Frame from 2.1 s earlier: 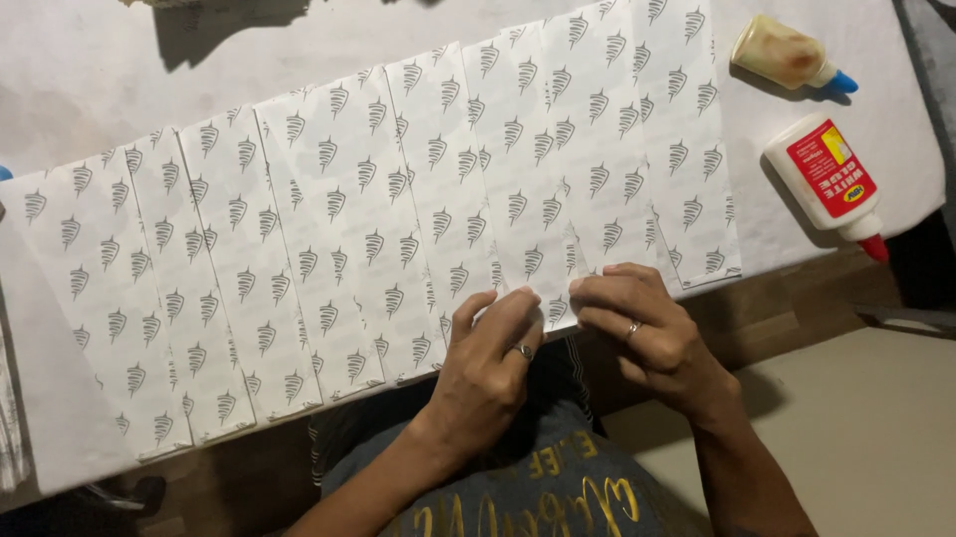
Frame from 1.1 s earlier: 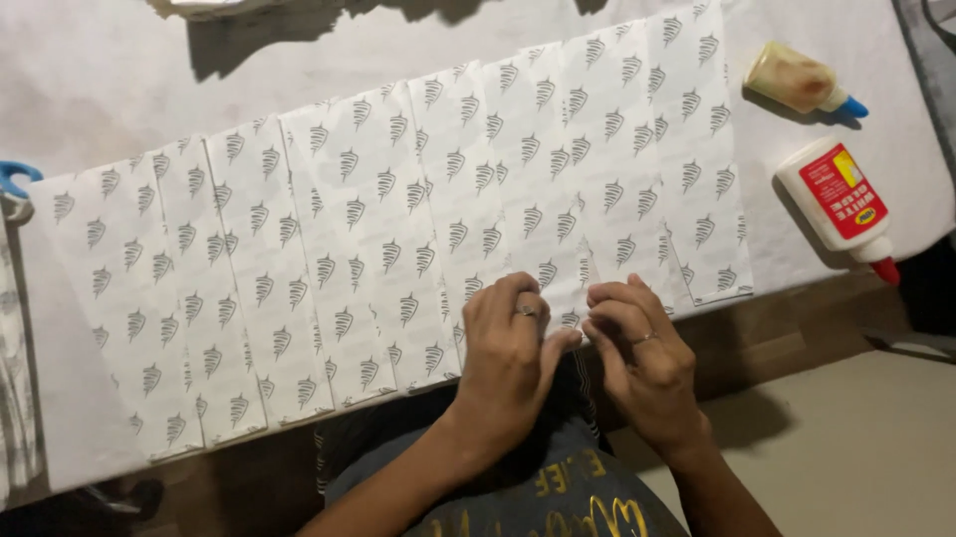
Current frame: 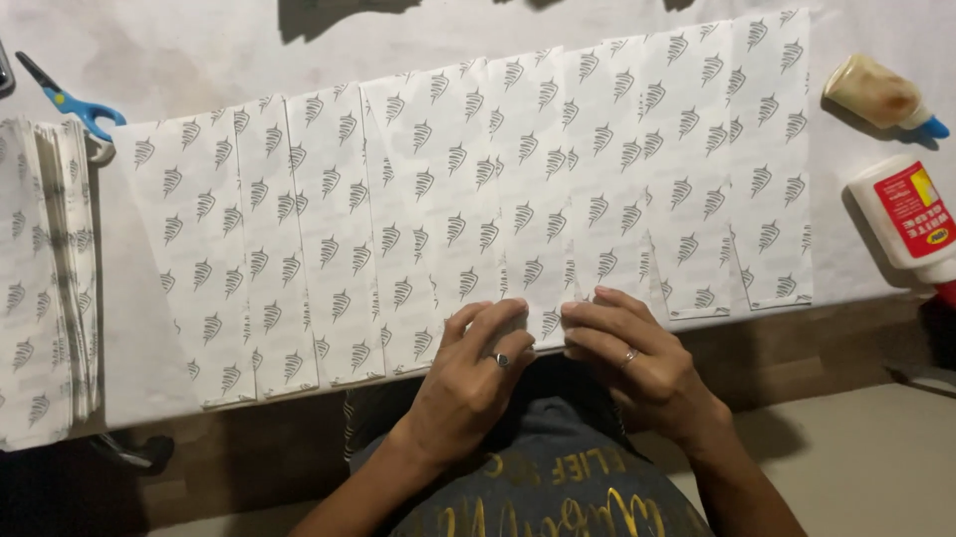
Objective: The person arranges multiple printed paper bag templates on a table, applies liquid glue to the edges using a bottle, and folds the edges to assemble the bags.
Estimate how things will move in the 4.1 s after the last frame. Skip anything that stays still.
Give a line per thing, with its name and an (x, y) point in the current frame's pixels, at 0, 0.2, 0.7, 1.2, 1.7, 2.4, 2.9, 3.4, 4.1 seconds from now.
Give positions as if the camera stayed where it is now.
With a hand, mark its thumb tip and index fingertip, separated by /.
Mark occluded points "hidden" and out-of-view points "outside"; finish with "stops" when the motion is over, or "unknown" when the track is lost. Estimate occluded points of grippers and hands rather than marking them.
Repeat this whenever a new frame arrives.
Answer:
left hand: (531, 344)/(522, 343) (536, 347)/(521, 343) (535, 340)/(528, 339) (524, 337)/(525, 331) (531, 328)/(531, 321) (452, 359)/(447, 354) (453, 362)/(448, 359) (462, 351)/(450, 345) (447, 350)/(449, 334)
right hand: (575, 358)/(571, 335) (579, 359)/(575, 336) (579, 344)/(579, 334) (555, 332)/(571, 317) (578, 328)/(573, 324) (499, 368)/(492, 348) (494, 360)/(494, 349) (484, 344)/(495, 338) (501, 340)/(492, 334)

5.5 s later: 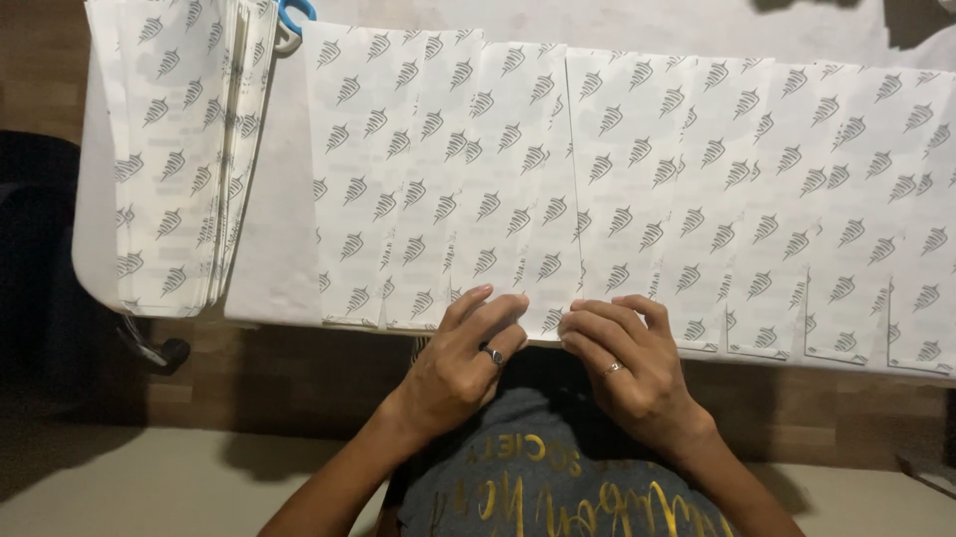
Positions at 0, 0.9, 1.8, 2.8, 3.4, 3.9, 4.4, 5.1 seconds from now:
left hand: (511, 334)/(517, 332) (519, 322)/(522, 312) (519, 338)/(516, 324) (455, 325)/(449, 331) (440, 316)/(447, 304) (450, 317)/(447, 300) (397, 332)/(388, 318) (393, 325)/(386, 323)
right hand: (574, 340)/(569, 340) (567, 323)/(563, 320) (585, 332)/(562, 320) (491, 325)/(501, 333) (502, 317)/(490, 321) (504, 323)/(492, 323) (428, 326)/(420, 326) (424, 316)/(420, 324)

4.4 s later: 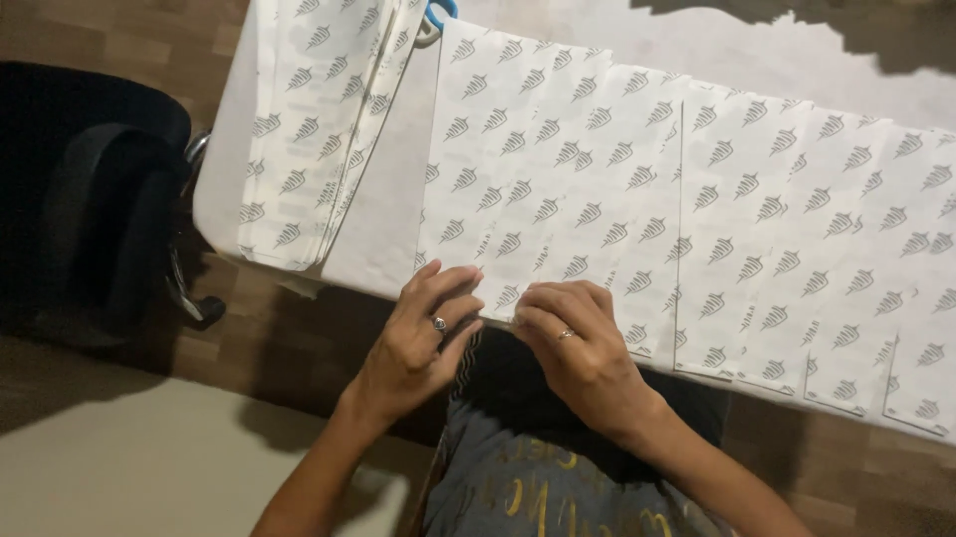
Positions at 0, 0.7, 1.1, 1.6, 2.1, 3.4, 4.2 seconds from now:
left hand: (486, 320)/(484, 305) (481, 313)/(475, 310) (486, 301)/(471, 304) (488, 297)/(473, 285) (469, 304)/(458, 290) (415, 293)/(408, 292) (410, 280)/(403, 270)
right hand: (519, 319)/(514, 318) (519, 309)/(513, 316) (519, 309)/(518, 316) (525, 306)/(513, 312) (525, 305)/(508, 308) (448, 293)/(449, 303) (449, 289)/(450, 297)

